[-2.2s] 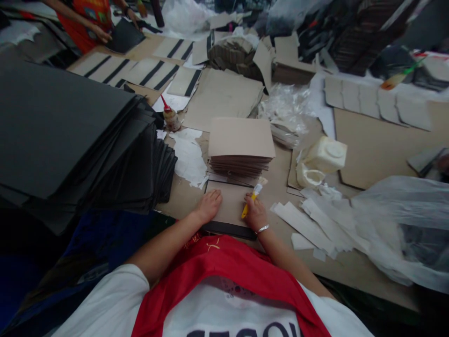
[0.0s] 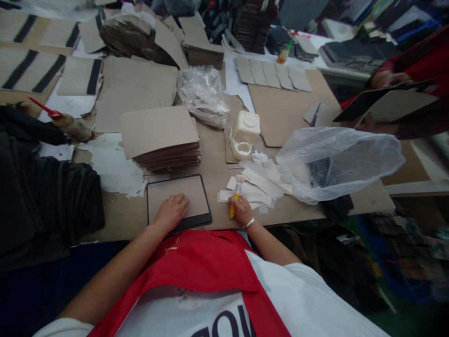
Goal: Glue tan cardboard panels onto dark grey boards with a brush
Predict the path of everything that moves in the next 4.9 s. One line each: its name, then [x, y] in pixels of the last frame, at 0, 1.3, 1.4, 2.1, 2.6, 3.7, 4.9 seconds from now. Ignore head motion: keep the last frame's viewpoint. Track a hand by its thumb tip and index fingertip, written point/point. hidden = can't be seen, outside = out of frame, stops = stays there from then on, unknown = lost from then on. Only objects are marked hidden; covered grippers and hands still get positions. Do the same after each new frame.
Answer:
yellow-handled glue brush: [236, 198] [238, 200] [239, 199] [217, 184] [179, 179] [205, 179] [210, 172]
white paper strip: [228, 196] [228, 199] [228, 199] [185, 197] [181, 205] [173, 187] [174, 183]
left hand: [185, 209]/[188, 203] [221, 202]/[220, 205] [220, 202]/[220, 205] [172, 199]/[166, 197] [157, 201]/[158, 202] [153, 190]/[153, 197] [153, 188]/[148, 188]
right hand: [231, 202]/[228, 200] [232, 203]/[230, 201] [231, 203]/[230, 200] [206, 190]/[209, 185] [175, 174]/[176, 179] [196, 185]/[200, 181] [198, 180]/[201, 172]

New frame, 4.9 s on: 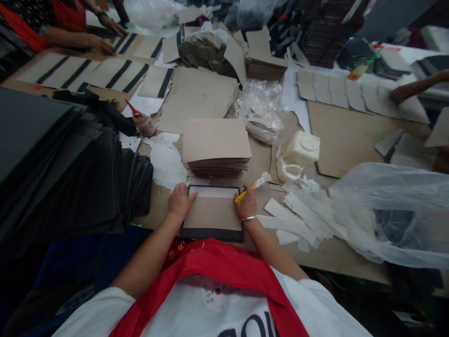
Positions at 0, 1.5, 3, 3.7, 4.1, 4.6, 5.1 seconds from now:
yellow-handled glue brush: [251, 189] [253, 210] hidden [307, 184] [263, 185] [256, 215] [249, 199]
tan cardboard panel: [216, 139] [216, 139] [216, 139] [217, 136] [204, 161] [214, 218] [211, 209]
dark grey board: [25, 131] [213, 214] [214, 234] stops
left hand: [194, 192]/[189, 190] [194, 244]/[204, 233] [230, 165]/[230, 152] [222, 152]/[220, 151] [193, 195]/[189, 184] [180, 225]/[182, 220] [184, 213]/[184, 218]
right hand: [237, 194]/[241, 187] [241, 213]/[245, 210] unknown

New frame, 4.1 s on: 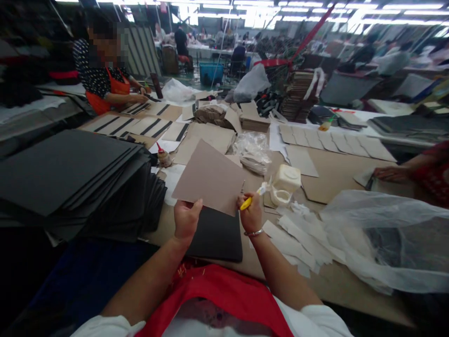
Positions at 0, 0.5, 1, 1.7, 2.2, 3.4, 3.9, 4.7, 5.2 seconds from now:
yellow-handled glue brush: [253, 198] [252, 228] [246, 217] [246, 218] [247, 211] [264, 240] [265, 239] [247, 221] [232, 215]
tan cardboard panel: [210, 178] [216, 229] [214, 225] stops
white paper strip: hidden hidden hidden hidden hidden [256, 239] [256, 237] [231, 226] [213, 215]
left hand: [202, 197]/[199, 191] [187, 233]/[188, 232] [190, 227]/[189, 234] [191, 227]/[188, 235] [193, 226]/[198, 221] [206, 237]/[204, 229] [233, 236]/[238, 225] [222, 224]/[217, 233] [207, 217]/[204, 221]
right hand: [240, 196]/[245, 195] [240, 231]/[245, 229] [236, 222]/[238, 222] [237, 222]/[237, 220] [234, 218]/[241, 214] [258, 245]/[257, 244] [257, 239]/[257, 237] [237, 230]/[240, 223] [220, 226]/[224, 218]

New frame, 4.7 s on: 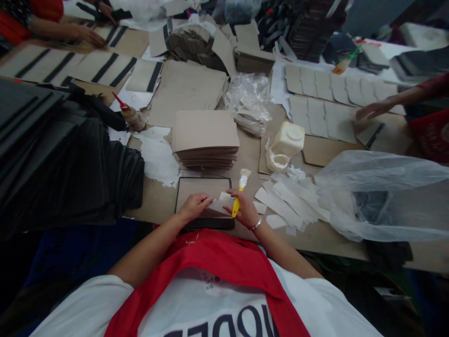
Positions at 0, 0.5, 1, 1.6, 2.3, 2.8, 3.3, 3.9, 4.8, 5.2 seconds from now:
yellow-handled glue brush: [240, 194] [224, 189] [233, 185] [234, 175] [257, 195] [245, 194] [213, 191] [238, 195] [188, 193] [231, 181]
dark grey board: [18, 112] [18, 112] [18, 112] [18, 112] [18, 112] outside [125, 194] [207, 204] [201, 210] [201, 210]
white paper strip: [222, 202] [200, 193] [201, 184] [202, 181] [203, 184] [203, 184] hidden hidden hidden hidden
left hand: [212, 200]/[207, 208] [193, 195]/[192, 198] [183, 180]/[181, 185] [185, 179]/[183, 185] [146, 219]/[142, 207] outside [195, 258]/[189, 247] [188, 229]/[192, 208] [193, 229]/[198, 223] [196, 229]/[203, 219]
right hand: [230, 204]/[233, 197] [210, 202]/[214, 193] [221, 191]/[225, 187] [223, 180]/[225, 176] [255, 200]/[252, 196] [226, 200]/[229, 190] [193, 201]/[206, 191] [231, 197]/[233, 193] [183, 191]/[186, 192] [226, 179]/[227, 182]

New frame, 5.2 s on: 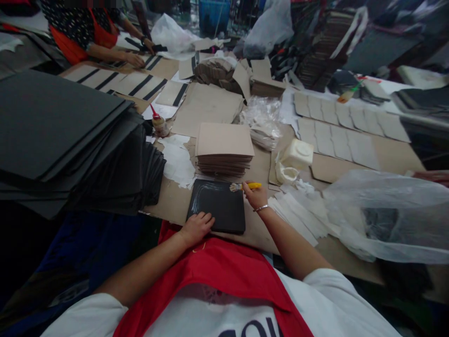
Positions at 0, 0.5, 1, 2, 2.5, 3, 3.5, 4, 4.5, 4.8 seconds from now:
yellow-handled glue brush: [246, 186] [274, 160] [225, 113] [296, 176] [270, 200] [254, 208] [248, 204] [251, 205] [259, 196] [220, 181]
tan cardboard panel: [224, 139] [224, 139] [224, 139] [227, 108] [224, 189] [218, 202] [214, 201] [217, 201] stops
left hand: [209, 229]/[216, 221] [230, 200]/[232, 193] [233, 160]/[234, 151] [220, 130]/[220, 125] [198, 191]/[196, 191] [194, 200]/[193, 203] [194, 200]/[193, 203] [196, 200]/[193, 203] [197, 201]/[203, 197] [208, 211]/[206, 199]
right hand: [242, 184]/[241, 187] [263, 158]/[261, 162] [221, 110]/[221, 118] [285, 172]/[283, 171] [257, 200]/[262, 198] [244, 209]/[246, 210] [243, 208]/[244, 208] [243, 208]/[244, 206] [249, 199]/[254, 194] [217, 177]/[217, 180]

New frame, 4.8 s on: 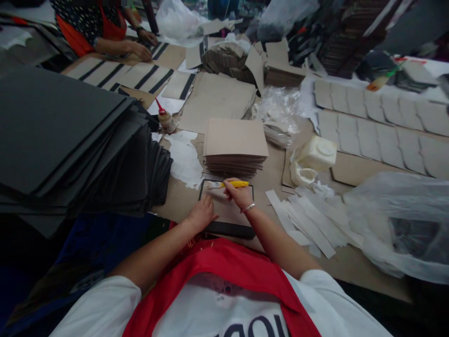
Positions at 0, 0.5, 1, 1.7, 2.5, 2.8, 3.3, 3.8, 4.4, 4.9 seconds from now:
yellow-handled glue brush: [229, 184] [286, 202] [281, 205] [262, 185] [260, 184] [265, 183] [246, 190] [246, 192] [312, 210] [254, 196]
white paper strip: hidden [276, 200] [265, 203] [228, 189] stops
left hand: [215, 214]/[214, 201] [217, 215]/[215, 203] [238, 213]/[232, 193] [210, 186]/[208, 192] [210, 185]/[206, 191] [212, 187]/[216, 179] [210, 197]/[213, 190] [216, 200]/[215, 188] [222, 204]/[222, 191] [221, 192]/[221, 190]
right hand: [226, 181]/[226, 184] [279, 201]/[277, 197] [268, 209]/[268, 205] [251, 189]/[252, 185] [250, 188]/[251, 183] [251, 189]/[255, 182] [241, 198]/[237, 193] [244, 203]/[239, 194] [304, 217]/[300, 211] [246, 202]/[248, 197]

